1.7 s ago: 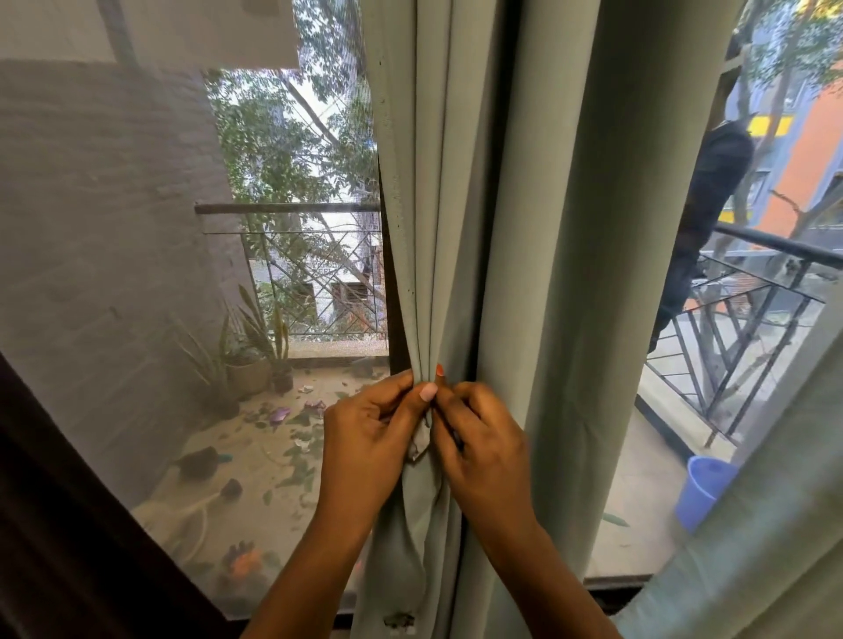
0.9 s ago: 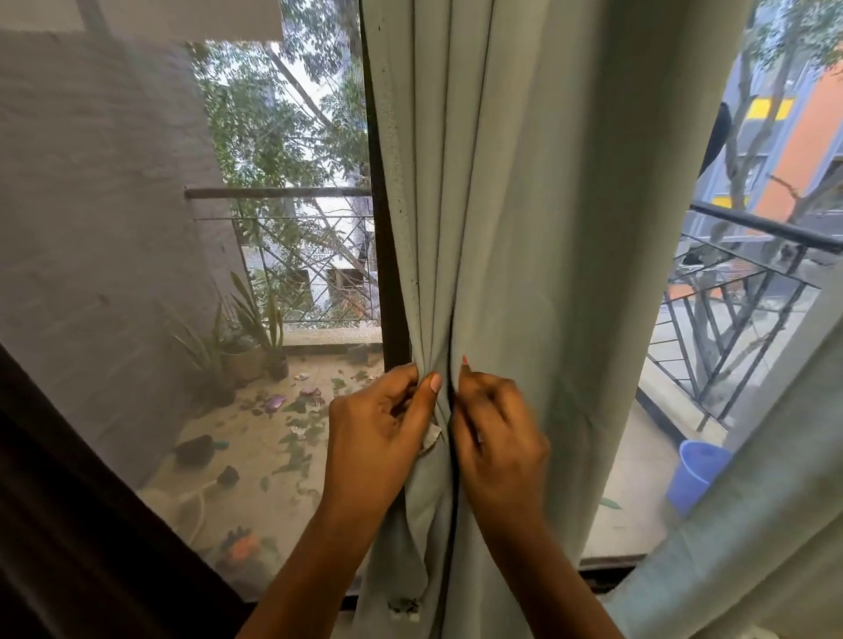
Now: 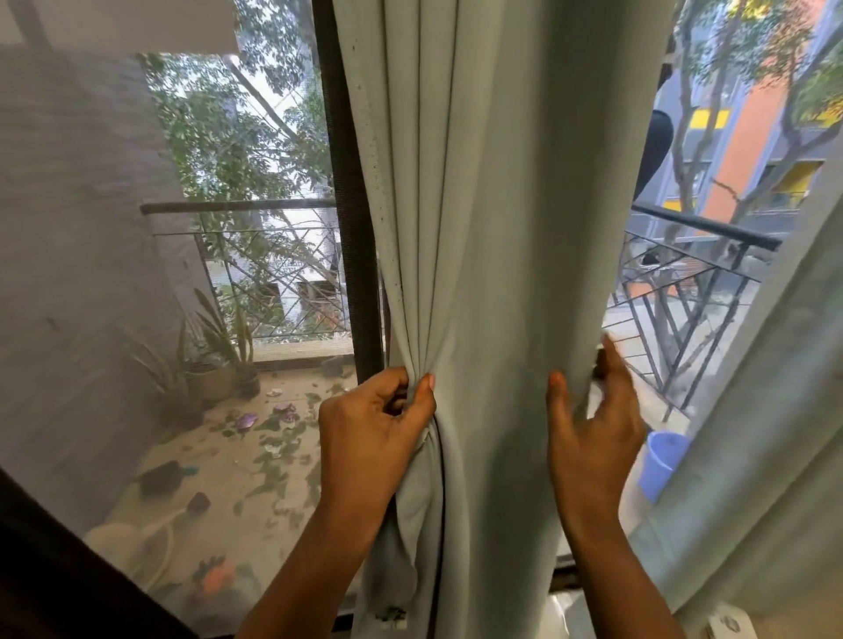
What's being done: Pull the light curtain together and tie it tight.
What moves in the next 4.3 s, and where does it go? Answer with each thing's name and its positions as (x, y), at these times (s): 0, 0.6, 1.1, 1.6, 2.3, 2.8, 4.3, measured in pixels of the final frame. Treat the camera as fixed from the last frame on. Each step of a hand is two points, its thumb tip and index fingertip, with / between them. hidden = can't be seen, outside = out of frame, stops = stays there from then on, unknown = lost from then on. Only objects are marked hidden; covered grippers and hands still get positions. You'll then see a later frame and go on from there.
light grey-green curtain: (481, 303) (438, 304) (444, 303) (452, 298) (436, 301) (423, 301) (431, 314)
left hand: (427, 378)/(433, 375) (433, 383)/(438, 379) (445, 381)/(431, 393) (425, 375)/(416, 380) (433, 378)/(431, 379) (423, 372)/(414, 374) (434, 393)/(428, 385)
right hand: (563, 373)/(607, 336) (449, 409)/(447, 375) (446, 419)/(428, 391) (497, 347)/(512, 342) (454, 423)/(449, 388) (484, 363)/(483, 342) (477, 435)/(451, 409)

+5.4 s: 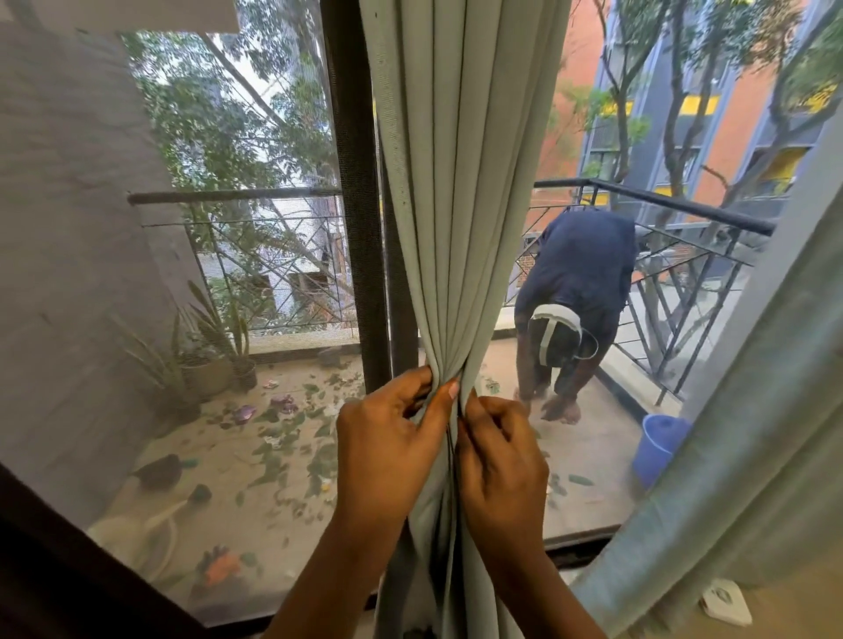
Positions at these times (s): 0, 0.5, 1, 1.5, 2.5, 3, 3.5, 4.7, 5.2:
light grey-green curtain: (456, 300) (428, 299) (383, 299) (382, 299) (430, 289) (453, 284) (487, 293) (461, 281) (450, 284)
grey-green fabric curtain tieback: hidden (396, 519) hidden hidden hidden hidden (402, 519) (392, 500) (394, 454)
left hand: (454, 383)/(456, 363) (434, 381)/(429, 372) (379, 380)/(377, 362) (355, 366)/(349, 354) (432, 371)/(419, 372) (450, 380)/(455, 386) (389, 370)/(464, 399) (428, 424)/(444, 372) (431, 472)/(414, 461)
right hand: (467, 422)/(460, 389) (461, 417)/(436, 395) (428, 335)/(410, 325) (445, 350)/(452, 346) (466, 421)/(466, 430) (449, 406)/(451, 403) (460, 403)/(495, 406) (446, 360)/(471, 373) (440, 346)/(463, 365)

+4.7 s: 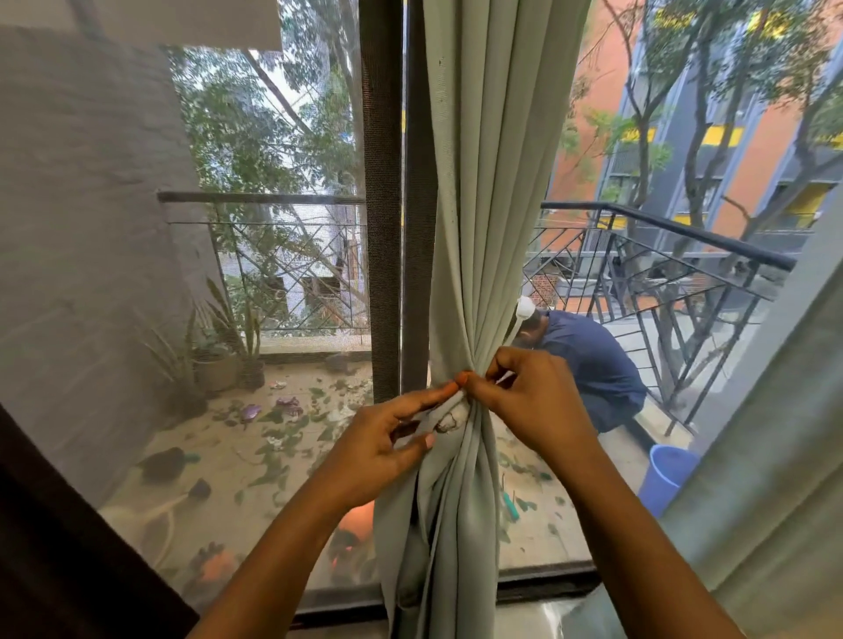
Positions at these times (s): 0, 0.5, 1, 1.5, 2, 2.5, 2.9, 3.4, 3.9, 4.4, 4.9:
light grey-green curtain: (477, 296) (466, 299) (468, 299) (466, 295) (465, 294) (457, 295) (441, 298) (449, 295) (452, 289) (459, 295) (447, 294)
grey-green fabric curtain tieback: (395, 507) (400, 462) (404, 482) (375, 517) (461, 447) (452, 471) (444, 461) (457, 395) (455, 394) (421, 391) (366, 389)
left hand: (436, 434)/(455, 384) (435, 482)/(419, 470) (424, 496)/(416, 500) (354, 523)/(343, 552) (462, 366)/(450, 342) (475, 368)/(450, 344) (451, 366)/(431, 369) (457, 374)/(439, 380) (464, 374)/(451, 366) (423, 404)/(419, 381) (375, 368)/(387, 358)
right hand: (457, 373)/(482, 387) (452, 359)/(474, 379) (458, 357)/(477, 376) (455, 361)/(473, 378) (452, 378)/(465, 385) (463, 411)/(449, 392) (421, 464)/(442, 449) (473, 356)/(474, 350) (424, 413)/(441, 355) (438, 388)/(464, 365) (418, 389)/(444, 358)

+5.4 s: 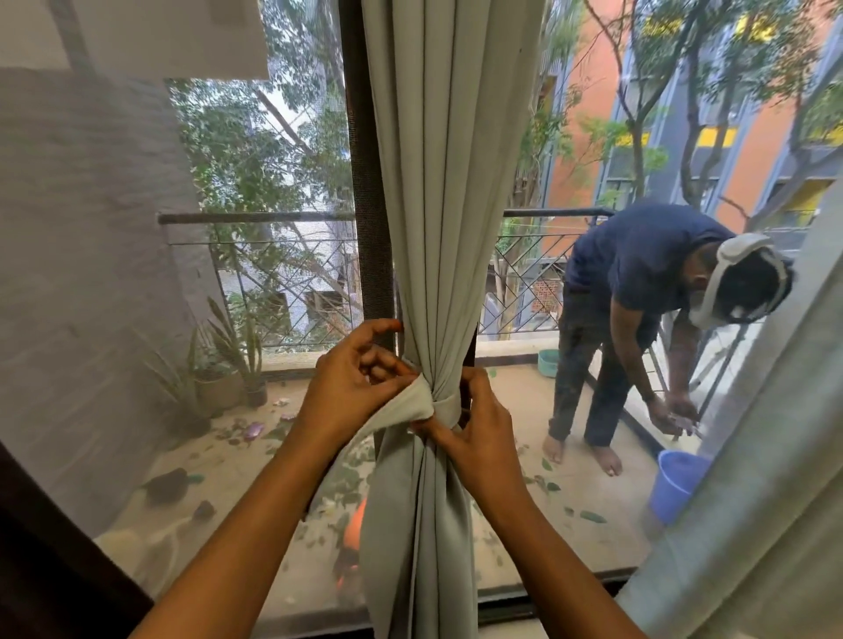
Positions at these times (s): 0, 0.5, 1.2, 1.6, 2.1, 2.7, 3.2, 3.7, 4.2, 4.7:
grey-green fabric curtain tieback: (402, 406) (467, 387) (439, 387) (430, 392) (433, 390) (430, 386) (426, 382) (415, 367) (436, 387) (440, 380)
left hand: (407, 380)/(403, 327) (456, 379)/(426, 322) (408, 359)/(412, 330) (404, 363)/(418, 339) (413, 356)/(407, 339) (399, 379)/(411, 360) (396, 364)/(379, 388) (392, 370)/(372, 398) (426, 393)/(413, 390) (415, 396)/(400, 408)
right hand: (407, 414)/(442, 374) (418, 415)/(447, 380) (468, 356)/(461, 368) (457, 363)/(447, 355) (431, 377)/(439, 339) (437, 371)/(445, 350) (417, 370)/(437, 337) (422, 344)/(444, 331) (436, 395)/(444, 348) (440, 381)/(458, 356)

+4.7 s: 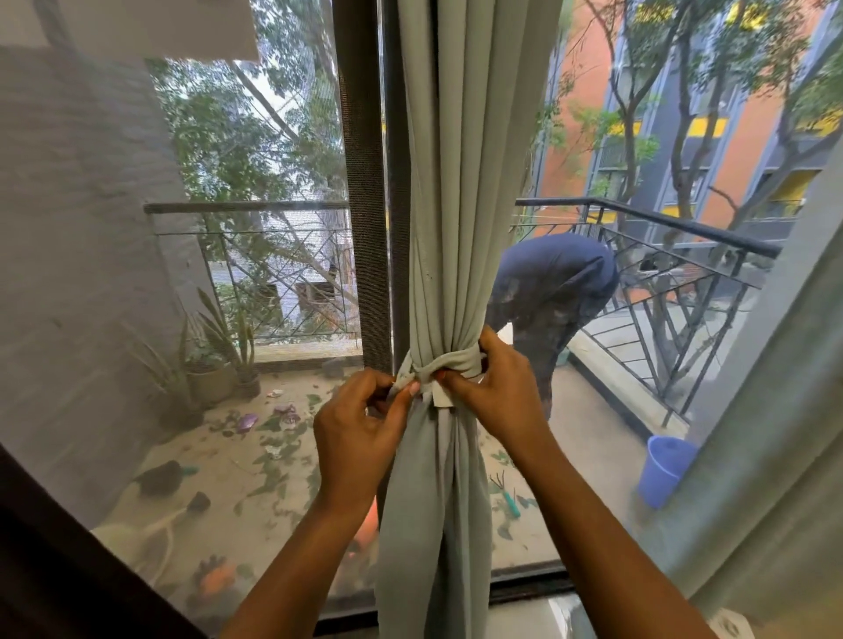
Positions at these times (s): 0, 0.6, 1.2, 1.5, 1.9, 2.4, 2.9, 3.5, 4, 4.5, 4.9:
light grey-green curtain: (448, 300) (453, 296) (453, 298) (460, 296) (465, 296) (464, 299) (460, 299) (450, 298) (448, 297) (438, 299) (433, 298)
grey-green fabric curtain tieback: (437, 368) (448, 359) (444, 357) (454, 355) (464, 361) (460, 359) (455, 358) (455, 355) (457, 351) (446, 353) (442, 353)
left hand: (413, 383)/(398, 395) (438, 377)/(427, 385) (424, 378)/(417, 387) (445, 379)/(442, 385) (436, 399)/(458, 388) (439, 375)/(437, 343) (447, 372)/(444, 354) (426, 364)/(452, 362) (422, 362)/(439, 365) (405, 367)/(425, 369) (399, 365)/(423, 365)
right hand: (438, 369)/(456, 344) (442, 364)/(461, 341) (441, 341)/(462, 324) (447, 341)/(467, 322) (451, 381)/(463, 348) (453, 371)/(465, 344) (455, 365)/(466, 346) (462, 387)/(450, 355) (466, 349)/(482, 334) (466, 389)/(454, 361) (471, 387)/(427, 358)

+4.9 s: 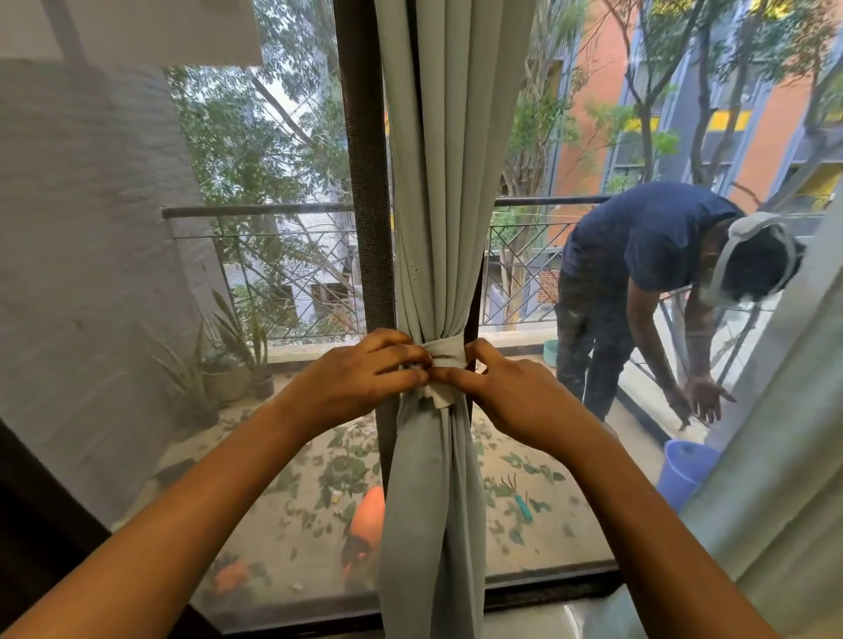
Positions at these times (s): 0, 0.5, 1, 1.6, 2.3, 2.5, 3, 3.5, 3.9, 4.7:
grey-green fabric curtain tieback: (444, 356) (446, 347) (445, 344) (435, 362) (440, 360) (440, 367) (441, 373) (434, 368) (437, 372) (438, 365)
left hand: (400, 368)/(425, 368) (416, 375)/(430, 369) (440, 378)/(440, 368) (449, 383)/(412, 294) (452, 379)/(435, 334) (457, 382)/(430, 334) (441, 400)/(440, 354) (439, 397)/(435, 344) (452, 398)/(437, 350) (442, 375)/(438, 359)
right hand: (474, 391)/(428, 361) (466, 372)/(429, 341) (442, 359)/(440, 353) (450, 368)/(438, 365) (446, 396)/(457, 352) (457, 392)/(458, 352) (449, 386)/(464, 381) (444, 368)/(459, 391) (449, 375)/(452, 382) (443, 373)/(458, 383)

